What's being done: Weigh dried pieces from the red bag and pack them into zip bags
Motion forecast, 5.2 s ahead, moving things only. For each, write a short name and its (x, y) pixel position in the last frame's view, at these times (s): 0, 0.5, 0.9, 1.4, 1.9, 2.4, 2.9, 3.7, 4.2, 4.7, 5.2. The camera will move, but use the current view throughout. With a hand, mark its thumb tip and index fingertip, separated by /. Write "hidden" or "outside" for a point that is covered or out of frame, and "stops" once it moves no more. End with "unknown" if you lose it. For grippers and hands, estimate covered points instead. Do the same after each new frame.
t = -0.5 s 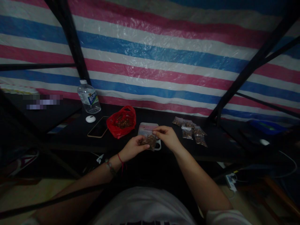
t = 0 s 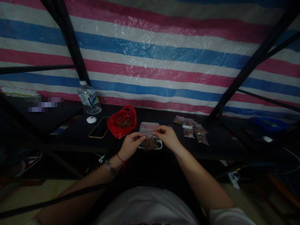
zip bag filled with dried pieces: (150, 141) (149, 139) (148, 138) (149, 141) (147, 142) (150, 140) (150, 138) (149, 137) (158, 125) (179, 126) (178, 126)
left hand: (146, 137)/(146, 138) (143, 134)/(143, 135) (145, 134)/(144, 135) (147, 137)/(146, 138) (146, 138)/(146, 140) (145, 135)/(144, 136) (145, 131)/(143, 132) (144, 136)/(143, 136) (140, 133)/(139, 134) (135, 130)/(134, 132) (136, 132)/(136, 134)
right hand: (153, 133)/(153, 134) (151, 134)/(151, 134) (151, 134)/(151, 134) (149, 137)/(148, 138) (149, 138)/(147, 139) (154, 134)/(155, 136) (152, 137)/(151, 137) (152, 133)/(151, 135) (162, 129)/(163, 126) (183, 126)/(184, 126) (177, 126)/(176, 132)

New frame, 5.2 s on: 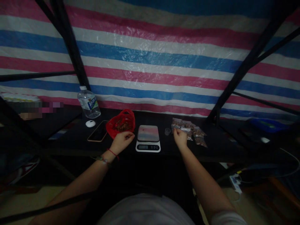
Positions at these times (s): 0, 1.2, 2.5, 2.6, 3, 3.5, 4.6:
left hand: (135, 135)/(135, 137) (124, 131)/(124, 129) (136, 132)/(135, 133) (135, 132)/(135, 133) (126, 127)/(125, 127) (126, 131)/(127, 130) (133, 136)/(133, 132)
right hand: (175, 129)/(174, 135) (159, 122)/(159, 122) (162, 134)/(163, 139) (162, 134)/(162, 139) (162, 135)/(163, 139) (162, 135)/(163, 139) (169, 134)/(165, 130)

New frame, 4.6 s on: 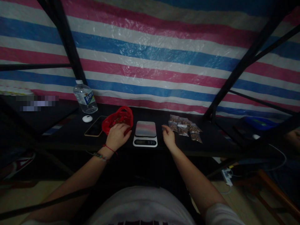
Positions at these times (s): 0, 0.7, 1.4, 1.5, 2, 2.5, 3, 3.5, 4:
zip bag filled with dried pieces: (173, 126) (173, 122) (172, 118) stops
empty clear zip bag: hidden (134, 129) (138, 131) (142, 133) (144, 139) (144, 139) (144, 140) (143, 139) (143, 137)
left hand: (130, 131)/(130, 128) (135, 131)/(137, 126) (140, 129)/(139, 133) (141, 131)/(140, 134) (145, 137)/(144, 140) stops

